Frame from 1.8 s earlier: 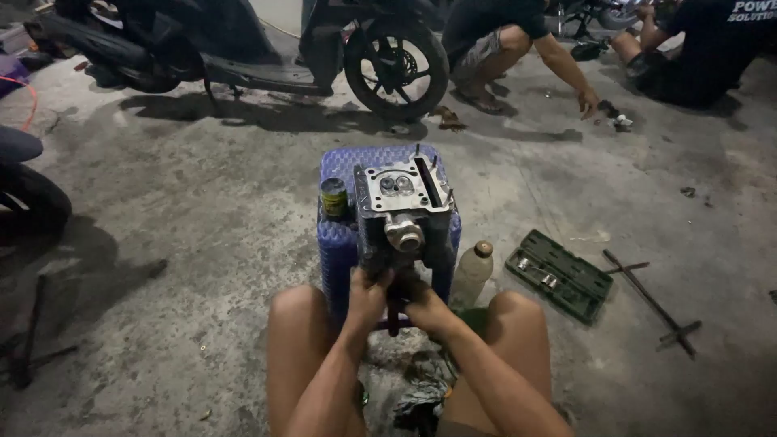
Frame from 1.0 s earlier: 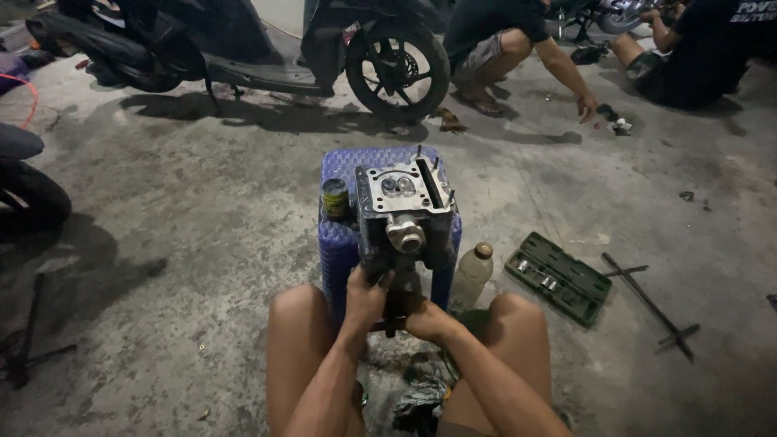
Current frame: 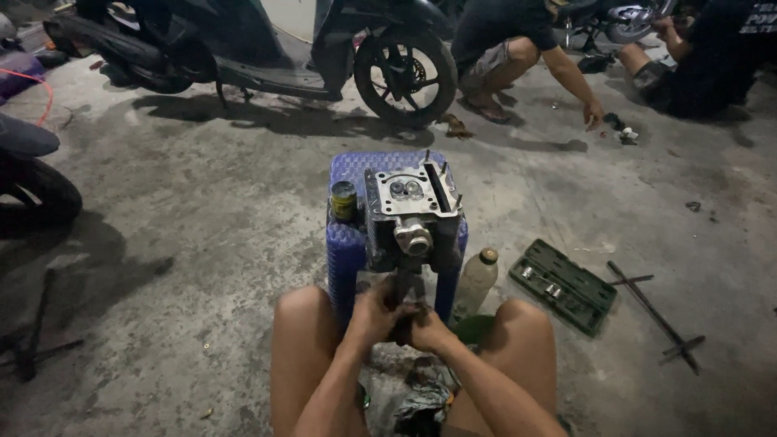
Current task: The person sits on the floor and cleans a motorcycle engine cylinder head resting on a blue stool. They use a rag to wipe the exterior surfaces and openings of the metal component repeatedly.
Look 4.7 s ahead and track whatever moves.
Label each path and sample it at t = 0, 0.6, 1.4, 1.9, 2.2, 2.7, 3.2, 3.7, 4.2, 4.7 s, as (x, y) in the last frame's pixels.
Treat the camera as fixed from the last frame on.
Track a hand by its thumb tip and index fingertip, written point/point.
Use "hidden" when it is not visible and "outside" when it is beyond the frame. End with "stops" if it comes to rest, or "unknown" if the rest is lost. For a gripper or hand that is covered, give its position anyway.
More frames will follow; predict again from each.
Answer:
left hand: (414, 307)/(403, 298) (396, 295)/(416, 307) (374, 282)/(401, 293) (377, 282)/(403, 288) (394, 301)/(414, 298) (381, 297)/(398, 291) (374, 294)/(394, 298) (383, 294)/(389, 280) (385, 292)/(395, 286) (386, 303)/(402, 295)
right hand: (395, 324)/(399, 325) (399, 324)/(387, 319) (407, 308)/(385, 311) (407, 313)/(390, 312) (407, 308)/(392, 313) (398, 312)/(387, 308) (404, 315)/(385, 311) (400, 322)/(384, 314) (401, 321)/(385, 307) (411, 296)/(396, 301)

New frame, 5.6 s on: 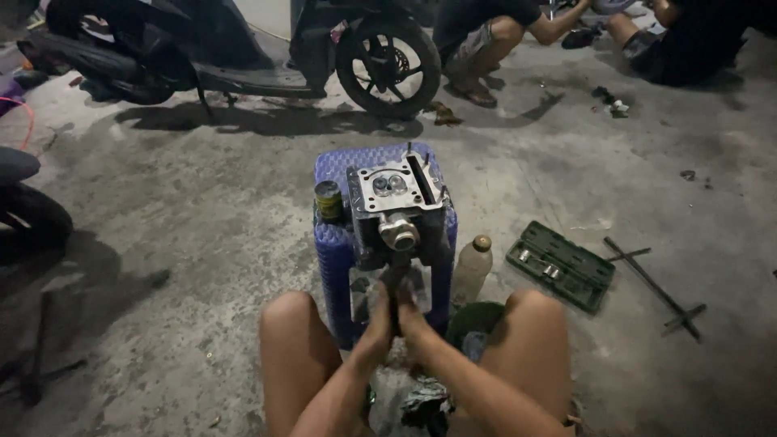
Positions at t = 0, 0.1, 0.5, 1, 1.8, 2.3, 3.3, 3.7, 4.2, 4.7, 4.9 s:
dark red rubber tube (valve lapping tool): (395, 313) (380, 312) (405, 321) (393, 316) (392, 308) (385, 301) (383, 316) (383, 323) (380, 321) (376, 321) (380, 315)
left hand: (388, 300)/(391, 279) (381, 293)/(381, 279) (402, 307)/(392, 307) (419, 256)/(402, 183) (396, 268)/(377, 244) (395, 310)/(383, 292) (396, 329)/(389, 322) (391, 338)/(391, 322) (390, 334)/(389, 322) stops
right hand: (396, 304)/(378, 300) (396, 304)/(378, 301) (401, 279)/(395, 276) (387, 281)/(396, 269) (393, 281)/(388, 279) (396, 286)/(391, 273) (378, 307)/(385, 290) (380, 312)/(387, 306) (384, 316)/(385, 305) (371, 318)/(383, 306) (385, 315)/(383, 305)

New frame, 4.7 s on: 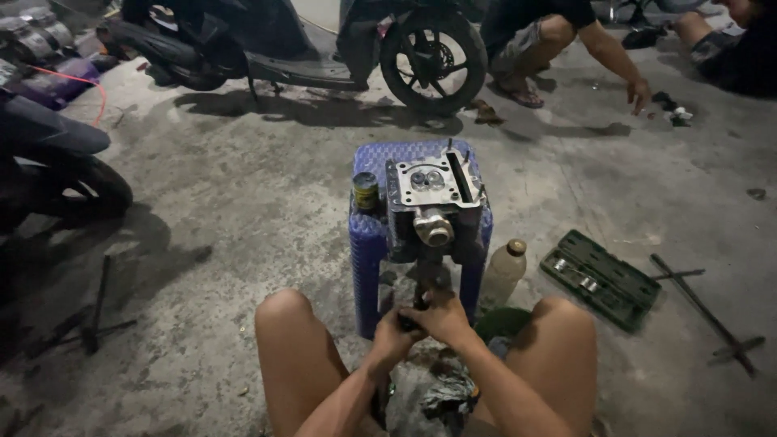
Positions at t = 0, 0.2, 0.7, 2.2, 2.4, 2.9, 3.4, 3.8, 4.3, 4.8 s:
left hand: (421, 333)/(416, 318) (422, 327)/(420, 317) (428, 332)/(411, 301) (425, 325)/(422, 315) (426, 327)/(420, 307) (424, 328)/(420, 312) (420, 321)/(417, 301) (421, 324)/(412, 292) (424, 327)/(415, 294) (426, 327)/(407, 288)
right hand: (407, 312)/(420, 301) (421, 311)/(419, 301) (414, 312)/(422, 304) (418, 305)/(421, 293) (415, 304)/(419, 286) (412, 306)/(420, 289) (419, 309)/(420, 292) (419, 310)/(419, 298) stops

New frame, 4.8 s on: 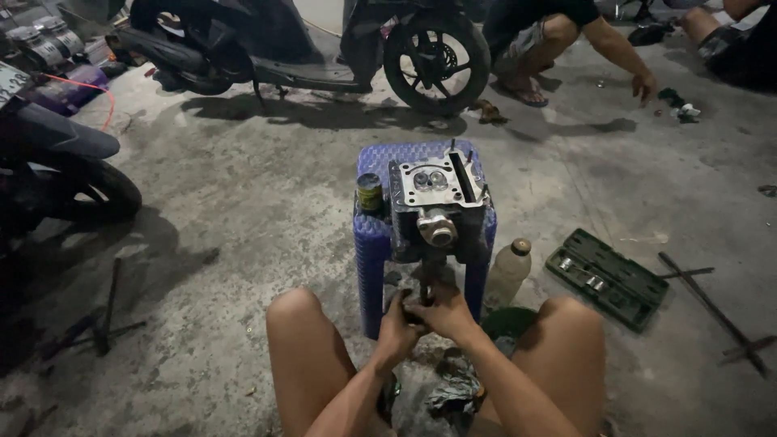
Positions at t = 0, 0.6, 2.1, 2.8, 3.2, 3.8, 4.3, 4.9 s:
left hand: (428, 328)/(409, 289) (431, 330)/(423, 300) (433, 323)/(426, 308) (441, 320)/(426, 303) (437, 322)/(423, 302) (436, 319)/(425, 301) (429, 319)/(424, 308) (440, 321)/(420, 313)
right hand: (412, 309)/(421, 298) (421, 304)/(423, 296) (421, 280)/(426, 274) (427, 276)/(436, 289) (425, 278)/(436, 290) (425, 279)/(431, 292) (425, 282)/(428, 282) (424, 295)/(432, 293)

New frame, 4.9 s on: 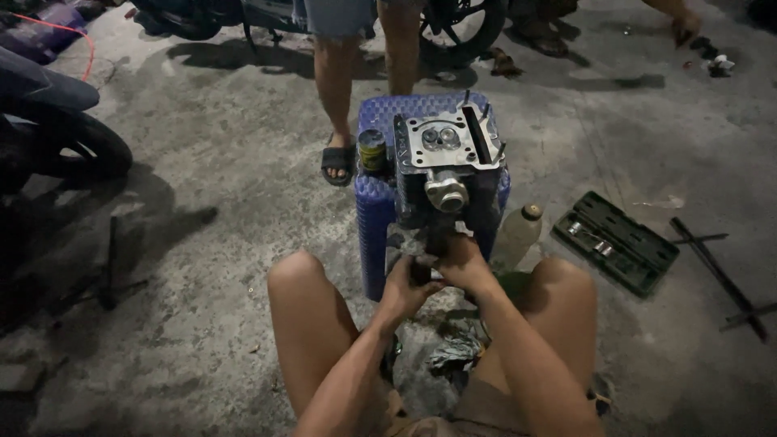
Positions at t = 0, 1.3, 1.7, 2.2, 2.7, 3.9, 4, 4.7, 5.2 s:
left hand: (444, 285)/(423, 276) (431, 284)/(418, 263) (435, 285)/(420, 265) (432, 280)/(424, 266) (431, 275)/(432, 276) (437, 287)/(424, 272) (431, 282)/(422, 272) (428, 284)/(425, 281) (439, 297)/(431, 290)

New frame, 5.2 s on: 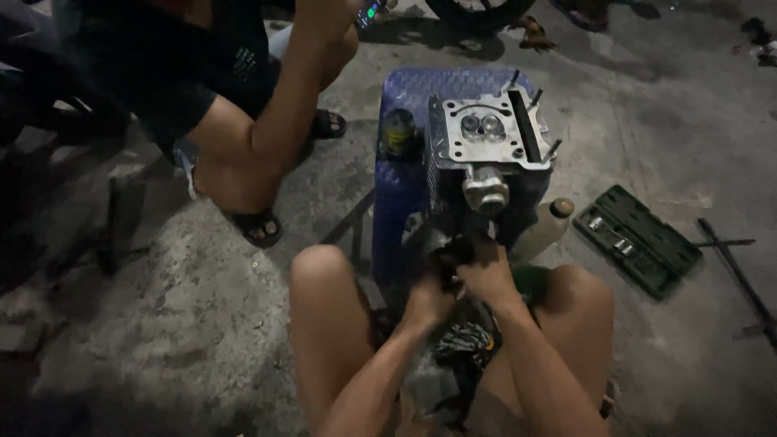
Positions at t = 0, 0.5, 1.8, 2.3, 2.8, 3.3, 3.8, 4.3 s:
left hand: (454, 297)/(445, 288) (450, 281)/(440, 259) (448, 279)/(446, 275) (457, 291)/(451, 279) (449, 270)/(449, 264) (454, 286)/(447, 260) (454, 279)/(452, 269) (449, 284)/(451, 266)

